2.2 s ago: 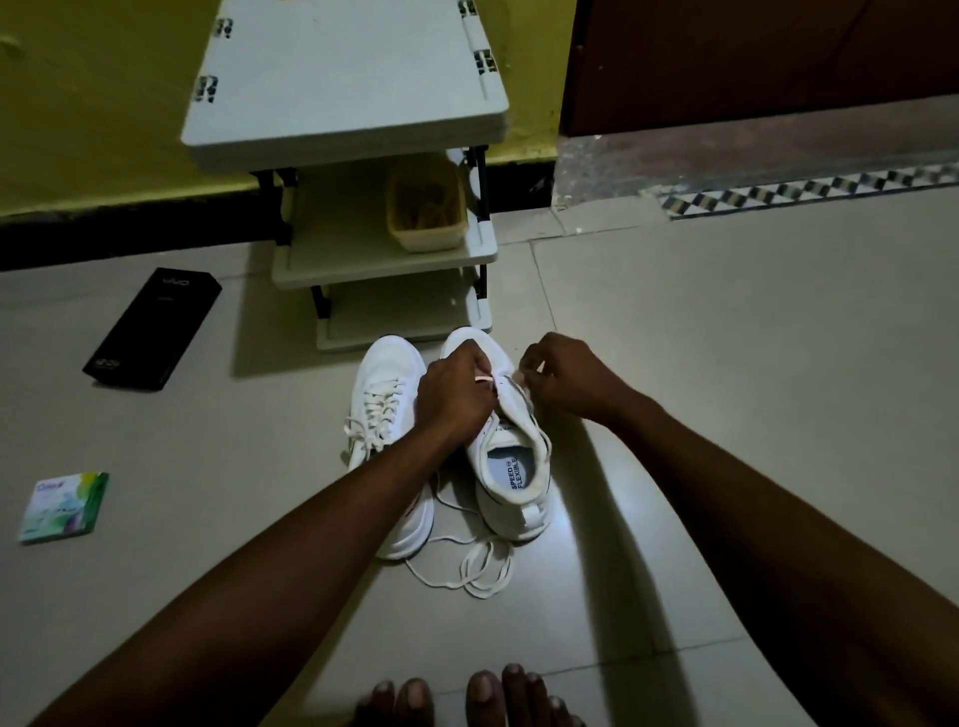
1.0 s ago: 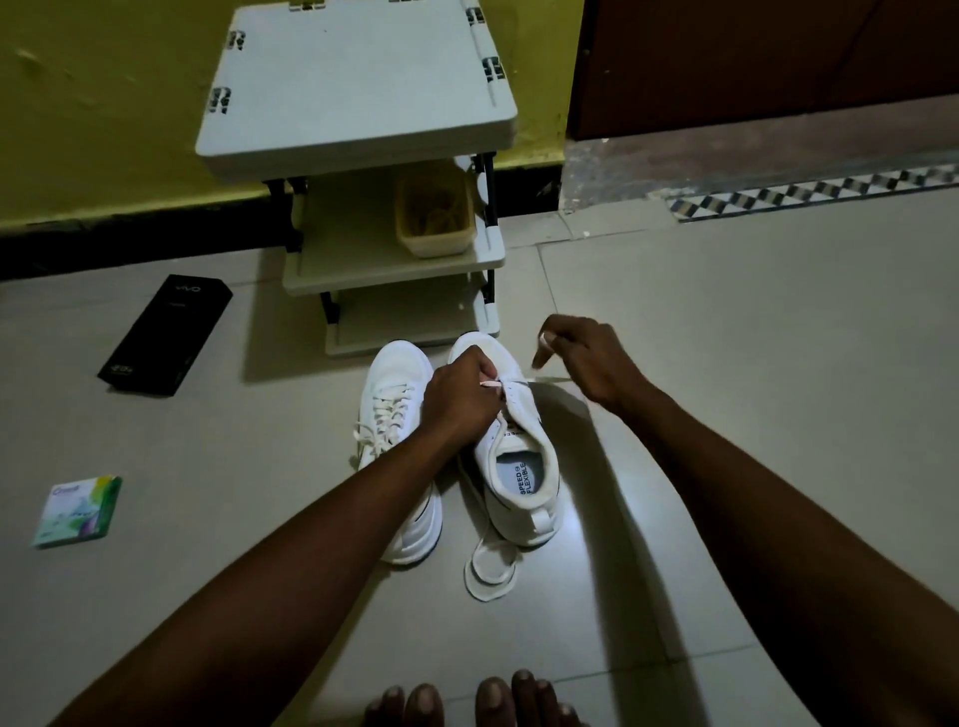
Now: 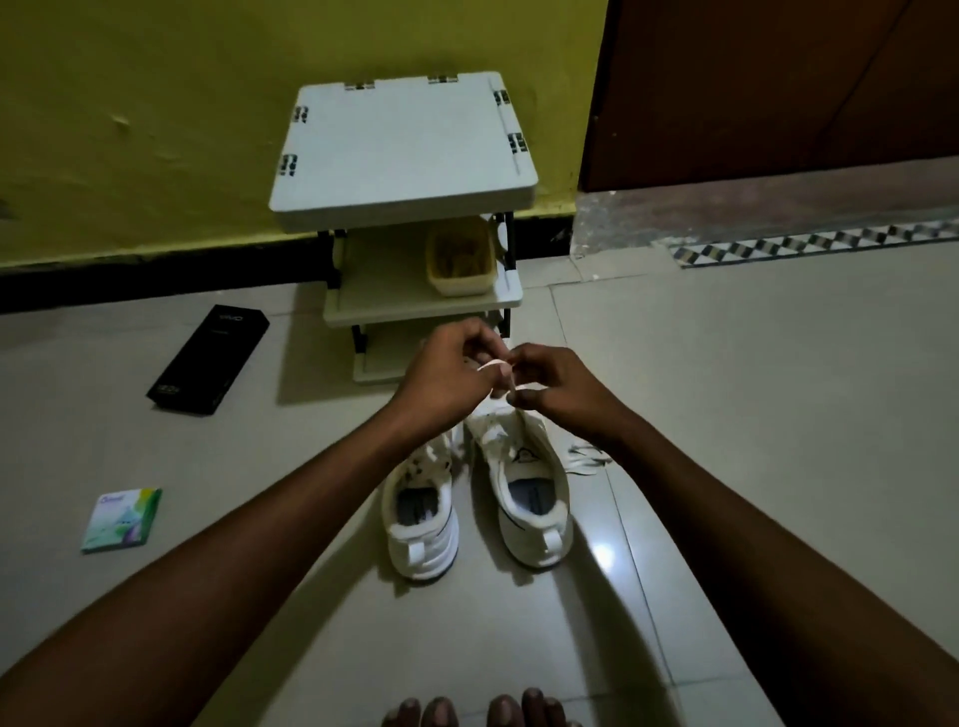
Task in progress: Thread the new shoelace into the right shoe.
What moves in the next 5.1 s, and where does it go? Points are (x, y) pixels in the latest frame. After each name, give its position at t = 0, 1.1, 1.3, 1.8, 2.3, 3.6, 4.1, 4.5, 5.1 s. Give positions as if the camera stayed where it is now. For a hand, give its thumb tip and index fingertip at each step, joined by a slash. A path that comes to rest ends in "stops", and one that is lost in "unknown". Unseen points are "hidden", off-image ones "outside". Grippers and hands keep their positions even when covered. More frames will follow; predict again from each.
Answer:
white shoelace: (584, 457) (574, 450) (571, 453) (576, 459) (575, 458) (592, 436) (592, 439) (593, 430) (596, 430)
left hand: (507, 368)/(505, 358) (468, 369)/(479, 360) (485, 387)/(480, 372) (509, 424)/(482, 406) (503, 424)/(482, 420) (479, 423)/(479, 413) (483, 418)/(483, 416) stops
right hand: (511, 398)/(496, 380) (489, 381)/(487, 369) (508, 366)/(506, 377) (524, 406)/(515, 408) (519, 405)/(508, 408) (492, 417)/(491, 420) (496, 418)/(496, 418) (496, 427)/(493, 427) (506, 424)/(500, 419)

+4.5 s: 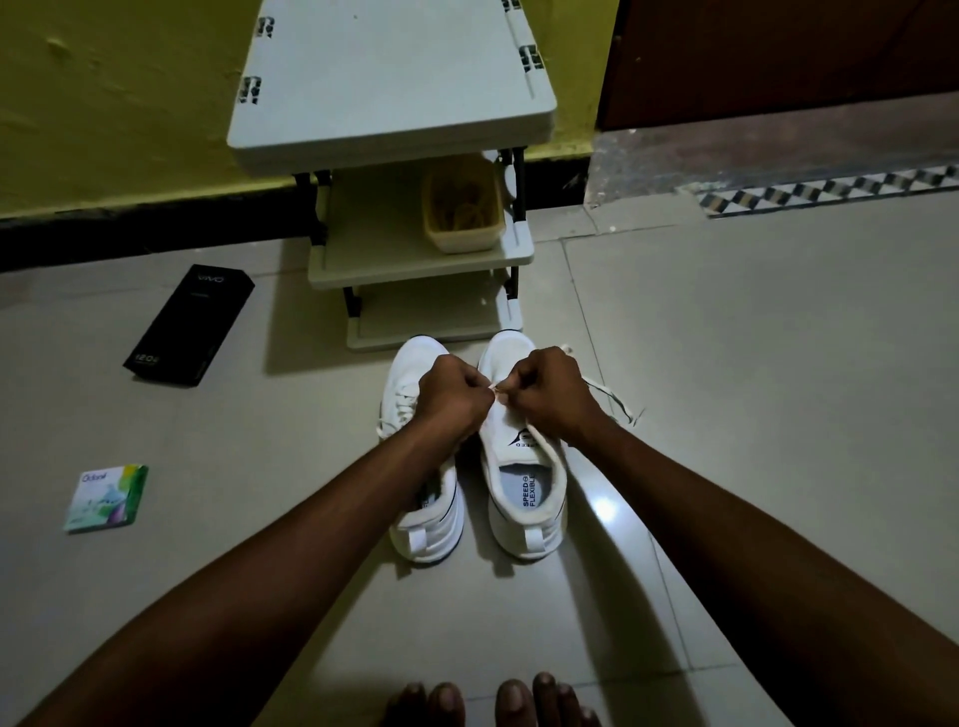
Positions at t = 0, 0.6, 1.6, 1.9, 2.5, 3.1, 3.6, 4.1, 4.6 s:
white shoelace: (611, 403) (614, 403) (614, 413) (615, 414) (507, 383) stops
left hand: (481, 393)/(492, 392) (484, 396)/(496, 392) (475, 376)/(488, 386) (483, 383)/(488, 386) (437, 339)/(428, 328) (460, 350)/(457, 352) (478, 373)/(476, 373) (487, 379)/(476, 368) (484, 317)/(478, 331)
right hand: (503, 400)/(500, 400) (514, 395)/(508, 390) (507, 384)/(517, 374) (503, 390)/(519, 374) (510, 407)/(527, 374) (506, 409)/(530, 361) (507, 407)/(536, 361) (508, 407)/(525, 371) (530, 383)/(534, 361)

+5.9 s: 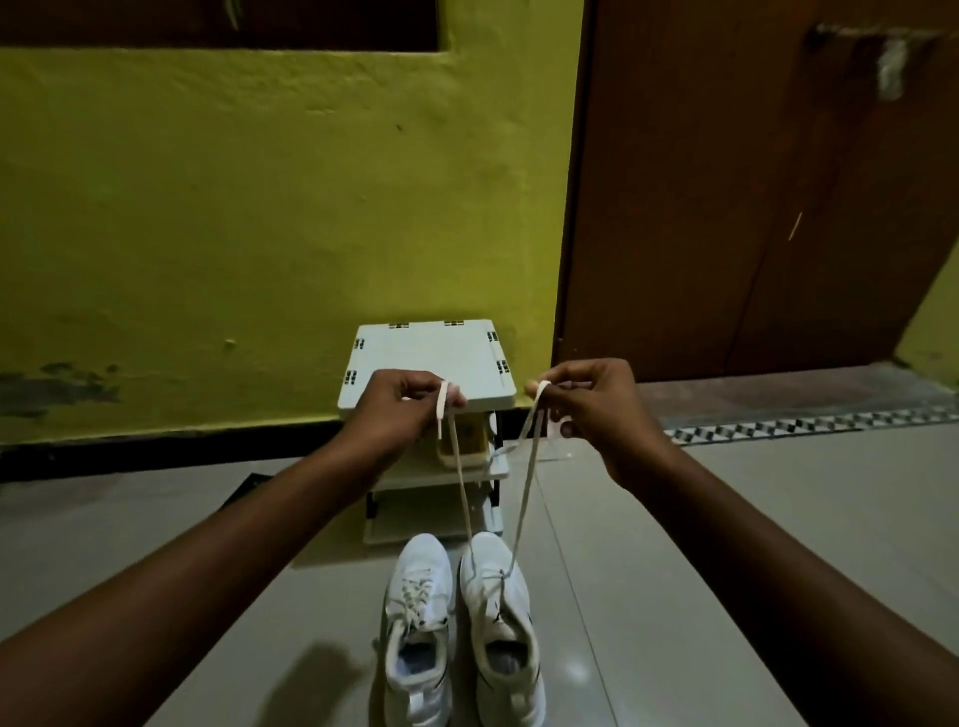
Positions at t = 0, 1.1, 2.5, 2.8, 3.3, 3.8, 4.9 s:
white shoelace: (523, 495) (521, 452) (524, 440) (518, 442) (554, 547) (566, 562) (487, 564)
left hand: (453, 385)/(465, 399) (472, 317)/(472, 313) (476, 309)/(471, 307) (473, 312)/(469, 309) (478, 419)/(483, 422) (471, 568)/(484, 564) (462, 507)/(463, 518)
right hand: (532, 381)/(532, 392) (533, 222)/(509, 239) (545, 163)/(540, 177) (533, 183)/(528, 195) (524, 377)/(520, 385) (496, 562)/(497, 567) (505, 537)/(504, 549)

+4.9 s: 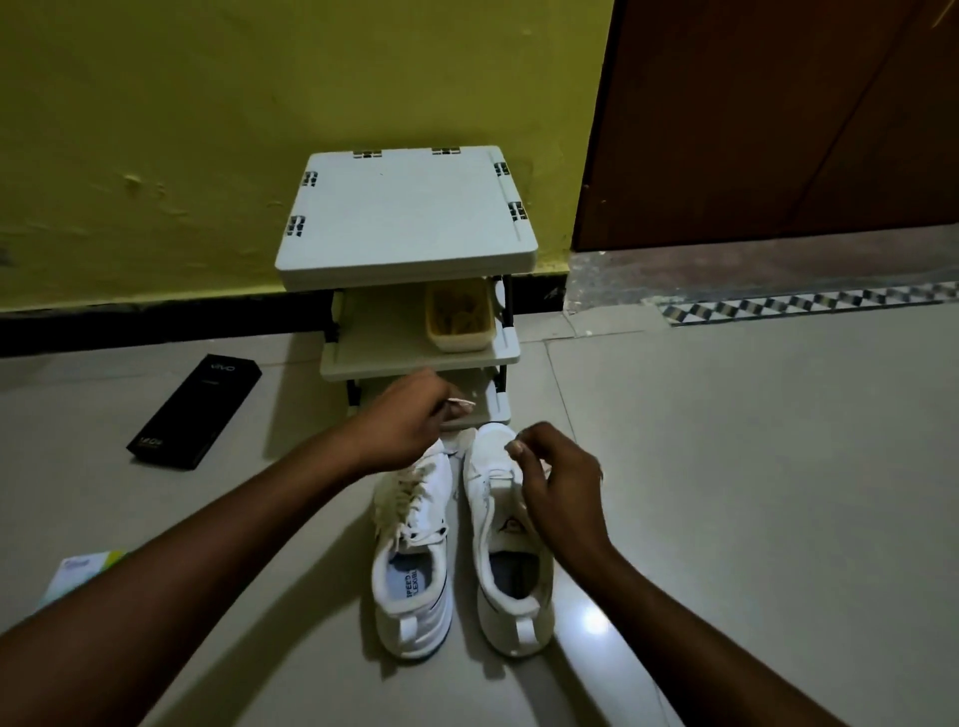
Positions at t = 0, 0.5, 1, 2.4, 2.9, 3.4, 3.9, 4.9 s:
white shoelace: (494, 474) (579, 361) (562, 284) (577, 528) (515, 476) (571, 515) (562, 495) (619, 281)
white sneaker, mostly unlaced: (506, 537) (506, 537) (506, 537) (506, 537) (516, 528) (513, 535) (513, 537) (556, 525)
left hand: (461, 404)/(462, 417) (481, 84)/(504, 105) outside (466, 403)/(502, 415) (506, 484)/(487, 470) (507, 487)/(491, 477) (510, 488)/(491, 484) outside
right hand: (518, 442)/(517, 456) (596, 62)/(584, 75) outside (544, 383)/(543, 387) (537, 474)/(526, 472) (560, 456)/(545, 453) (566, 449)/(543, 448) outside

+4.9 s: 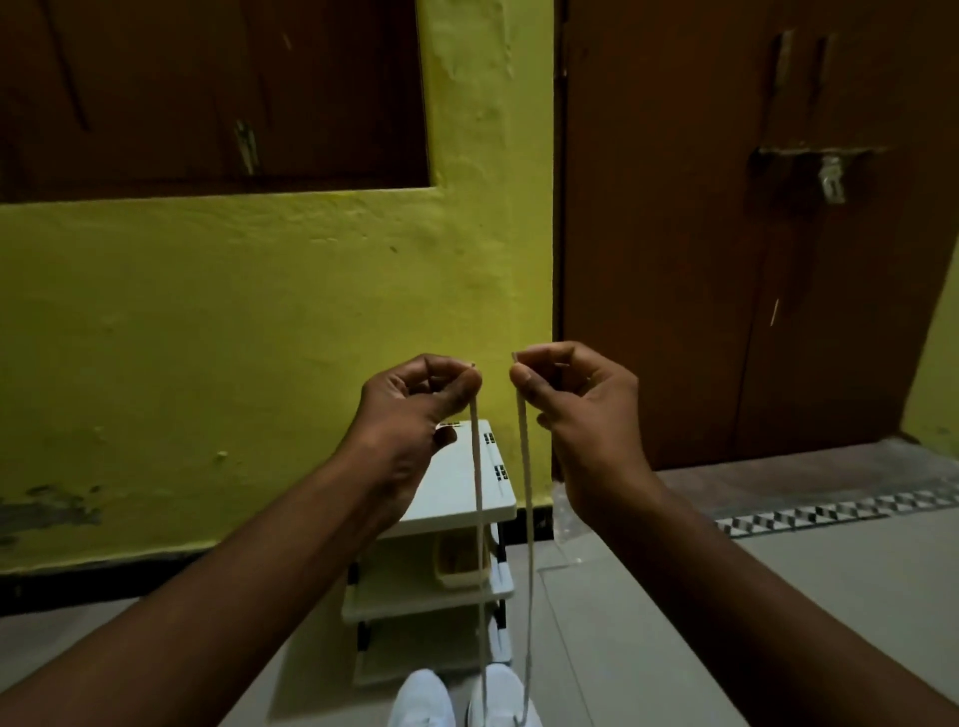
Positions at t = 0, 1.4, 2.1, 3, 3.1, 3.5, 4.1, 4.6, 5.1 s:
white shoelace: (529, 562) (514, 542) (537, 667) (500, 714) (497, 713) (492, 721) (496, 724) (506, 724) outside
white sneaker, mostly unlaced: (502, 701) (502, 701) (502, 701) outside outside outside outside outside outside
left hand: (484, 376)/(476, 371) (475, 363)/(475, 359) (515, 604)/(510, 606) outside outside outside outside (459, 698)/(471, 702) (461, 701)/(456, 715)
right hand: (519, 372)/(522, 357) (497, 368)/(512, 345) (520, 562)/(516, 558) (515, 723)/(514, 710) (514, 722)/(514, 711) outside/(519, 712) outside/(511, 696) outside outside

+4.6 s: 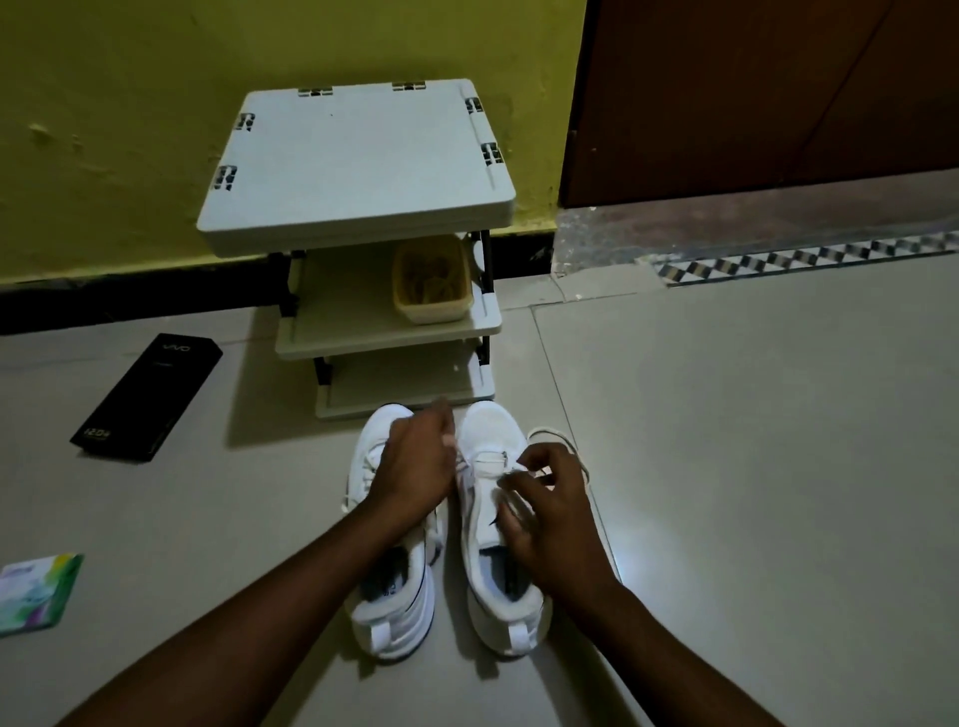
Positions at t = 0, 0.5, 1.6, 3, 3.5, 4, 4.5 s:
white shoelace: (487, 462) (475, 465) (454, 465) (424, 397) (451, 453) (492, 437) (509, 454)
left hand: (432, 437)/(445, 442) (434, 441)/(427, 453) (380, 450)/(376, 442) (323, 427)/(329, 436) (322, 466)/(321, 477) (469, 452)/(464, 452) (498, 464)/(487, 464)
right hand: (501, 500)/(505, 487) (492, 498)/(493, 497) (503, 499)/(504, 501) (509, 372)/(501, 377) (528, 398)/(529, 379) (493, 495)/(510, 472) (528, 474)/(517, 456)

